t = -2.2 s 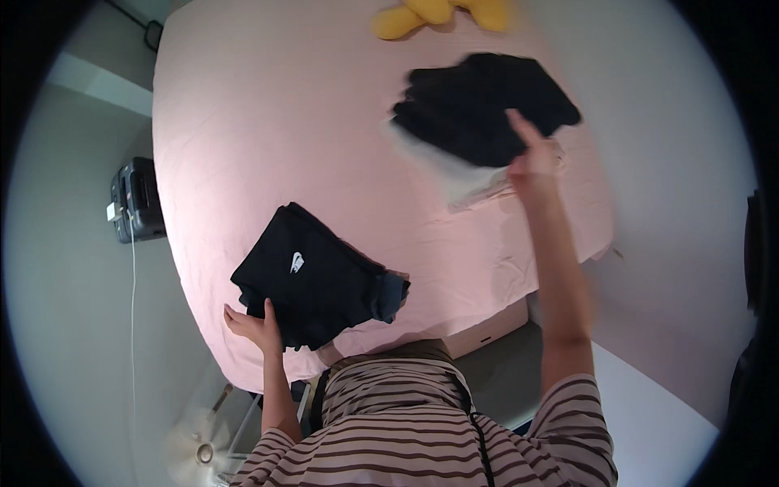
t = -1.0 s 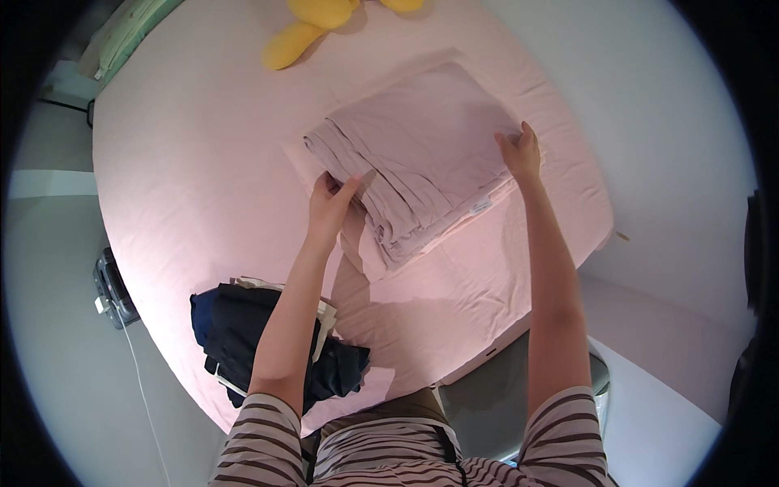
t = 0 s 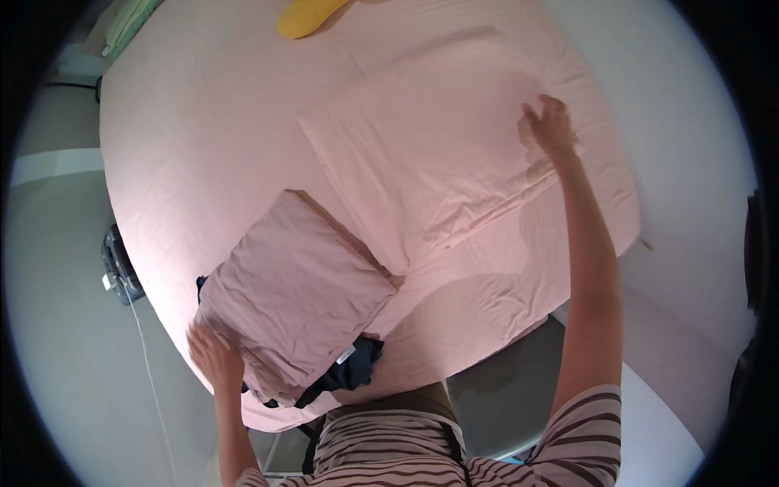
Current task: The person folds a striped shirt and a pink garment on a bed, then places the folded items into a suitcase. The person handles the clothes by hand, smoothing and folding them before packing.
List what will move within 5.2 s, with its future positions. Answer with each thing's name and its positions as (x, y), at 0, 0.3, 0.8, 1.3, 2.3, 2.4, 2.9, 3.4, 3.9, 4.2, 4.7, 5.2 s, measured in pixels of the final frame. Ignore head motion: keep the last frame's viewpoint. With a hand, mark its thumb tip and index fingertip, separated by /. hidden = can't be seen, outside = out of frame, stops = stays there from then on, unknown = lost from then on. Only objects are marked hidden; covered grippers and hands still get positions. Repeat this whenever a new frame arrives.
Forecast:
folded light pink cloth: (426, 152) (427, 147) (447, 158) (430, 152) (397, 163) (397, 164) (396, 177) (395, 172) (385, 172) (382, 166) (377, 180) (390, 174)
left hand: (235, 349)/(204, 327) (398, 254)/(417, 222) (380, 264)/(397, 249) (430, 230)/(441, 192) (387, 112)/(407, 106) (365, 97)/(387, 94) (352, 126)/(341, 89) (318, 121)/(329, 95) (308, 110)/(307, 98) (369, 212)/(369, 199) (392, 221)/(384, 195) (342, 147)/(322, 113)
right hand: (527, 111)/(542, 102) (545, 118)/(565, 121) (581, 93)/(590, 105) (548, 119)/(557, 120) (458, 236)/(448, 195) (446, 243)/(434, 200) (424, 262)/(435, 233) (410, 269)/(414, 264) (421, 270)/(432, 267) (406, 256)/(423, 243) (412, 232)/(427, 237) (389, 232)/(399, 234)

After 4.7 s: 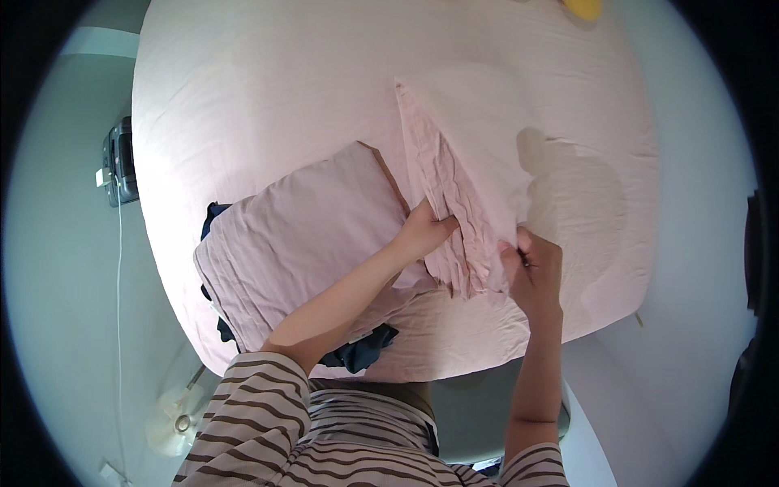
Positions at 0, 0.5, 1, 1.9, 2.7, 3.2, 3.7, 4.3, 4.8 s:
folded mauve cloth: (310, 243) (310, 243) (310, 243) (310, 243) (310, 243) (310, 243) (313, 257) (312, 274) (316, 262)
folded light pink cloth: (469, 177) (486, 176) (493, 182) (485, 184) (473, 180) stops
left hand: (459, 219)/(458, 191) (476, 135)/(476, 93) (466, 108)/(472, 70) (448, 226)/(445, 210) (469, 206)/(455, 200) (446, 207)/(431, 201) (338, 216)/(325, 199) (362, 166)/(354, 158) (347, 220)/(345, 183)
right hand: (497, 243)/(506, 252) (461, 231)/(469, 236) (420, 242)/(435, 226) (490, 245)/(496, 250) (451, 258)/(461, 268) (434, 246)/(444, 240) (407, 227)/(430, 218) (357, 281)/(352, 268) (389, 242)/(417, 205)

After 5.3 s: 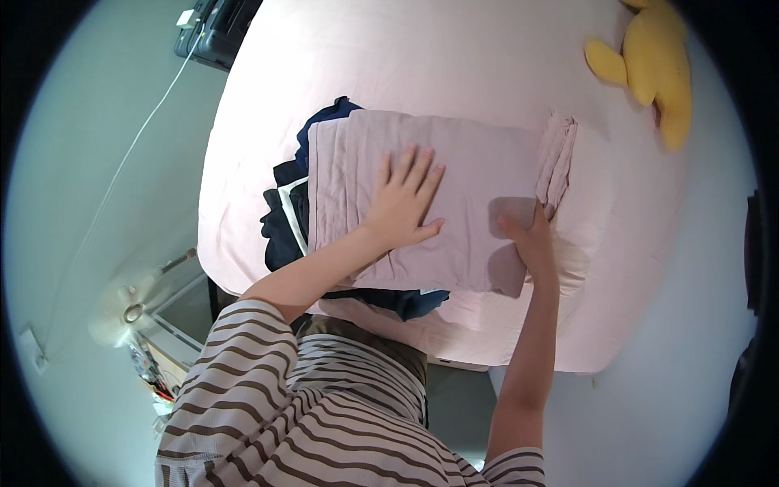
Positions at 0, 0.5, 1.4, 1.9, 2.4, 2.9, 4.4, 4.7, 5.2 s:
folded mauve cloth: (420, 203) (376, 197) (367, 200) (396, 206) (585, 229) (580, 217) (578, 230) stops
left hand: (441, 219)/(443, 166) (396, 192)/(395, 147) (328, 152)/(310, 140) (347, 147)/(328, 136) (577, 217)/(557, 201) (554, 221)/(530, 190) (283, 271)/(289, 266) (250, 260)/(251, 249) (230, 257)/(232, 245)
right hand: (504, 218)/(523, 195) (354, 233)/(384, 170) (379, 210)/(418, 189) (416, 288)/(440, 237) (597, 285)/(593, 268) (592, 223)/(626, 204) (493, 258)/(526, 247) (325, 294)/(318, 267) (271, 234)/(292, 209)

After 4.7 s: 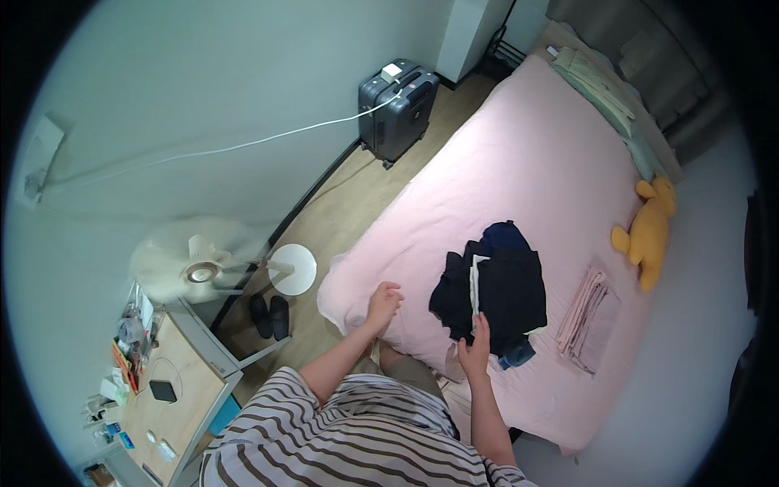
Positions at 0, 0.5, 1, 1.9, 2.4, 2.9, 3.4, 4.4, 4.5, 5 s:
dark gray hard-shell suitcase: (398, 112) (398, 112) (398, 112) (398, 112) (405, 97) (399, 102) (390, 102) (381, 111) (384, 109) (391, 110)
white cube power socket with cord: (391, 73) (391, 73) (391, 73) (391, 73) (391, 73) (391, 73) (386, 70) (404, 62) stops
left hand: (395, 297)/(398, 288) (376, 285)/(376, 277) (376, 320)/(385, 313) (357, 183)/(365, 176) (381, 118)/(379, 114) (401, 69)/(386, 80) (388, 76)/(378, 68) (373, 65)/(359, 80) (374, 65)/(363, 81) (375, 64)/(369, 74)
right hand: (467, 340)/(478, 317) (426, 284)/(447, 274) (430, 296)/(441, 285) (390, 149)/(394, 156) (417, 90)/(416, 98) (404, 92)/(403, 102) (389, 87)/(383, 93) (399, 95)/(385, 107) (412, 102)/(418, 117) (440, 106)/(432, 122)

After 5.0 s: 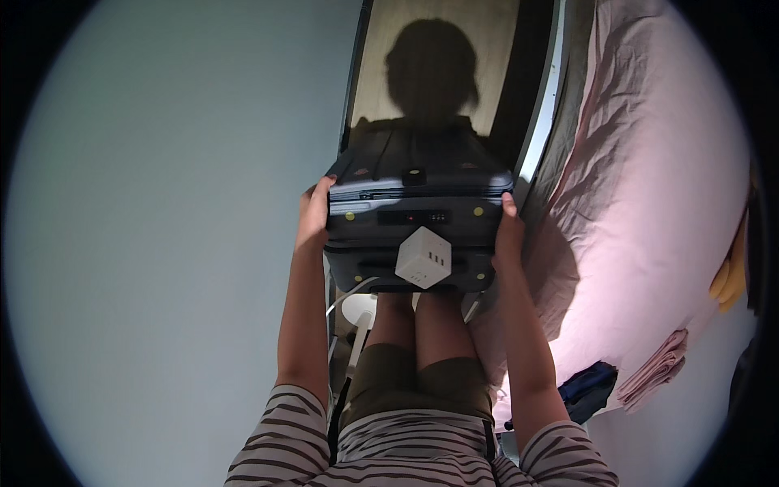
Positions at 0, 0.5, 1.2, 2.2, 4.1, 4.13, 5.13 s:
dark gray hard-shell suitcase: (416, 207) (421, 141) (410, 147) (414, 171) (428, 164) (427, 165) (432, 171)
left hand: (328, 176)/(334, 183) (339, 160)/(332, 144) (351, 184)/(331, 174) (342, 148)/(347, 155) (409, 150)/(398, 138) (409, 149)/(398, 138) (370, 158)/(368, 153)
right hand: (506, 195)/(495, 205) (508, 206)/(492, 200) (436, 216)/(445, 216) (489, 99)/(478, 103) (443, 69)/(451, 76) (441, 71)/(450, 76) (361, 160)/(371, 158)

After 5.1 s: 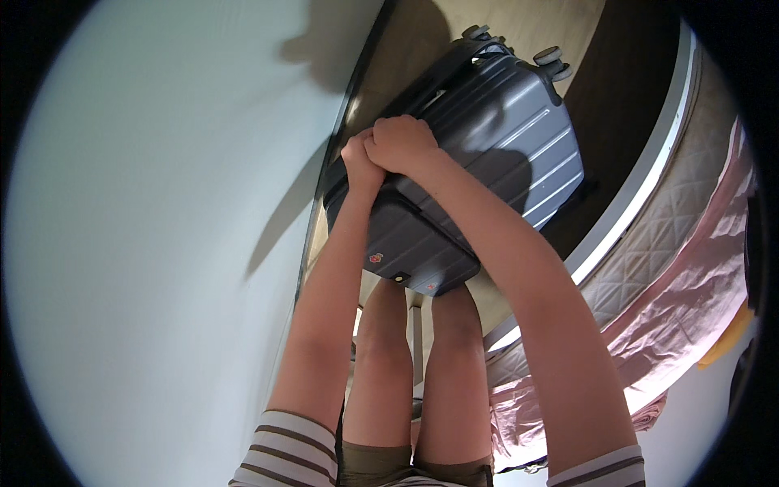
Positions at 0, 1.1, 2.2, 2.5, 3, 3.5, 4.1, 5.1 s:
dark gray hard-shell suitcase: (456, 170) (462, 175) (455, 174) (454, 175) (445, 186) (456, 184) (448, 196) (499, 220)
left hand: (383, 138)/(379, 130) (355, 243)/(360, 239) (372, 239)/(362, 230) (372, 238)/(364, 230) (382, 239)/(369, 235) (386, 249)/(364, 241) (396, 246)/(376, 233) (425, 266)/(410, 245)
right hand: (370, 140)/(384, 138) (400, 176)/(421, 158) (390, 139)/(407, 126) (393, 136)/(410, 122) (413, 127)/(423, 116) (441, 118)/(431, 111) (427, 178)/(441, 171) (491, 296)/(524, 303)

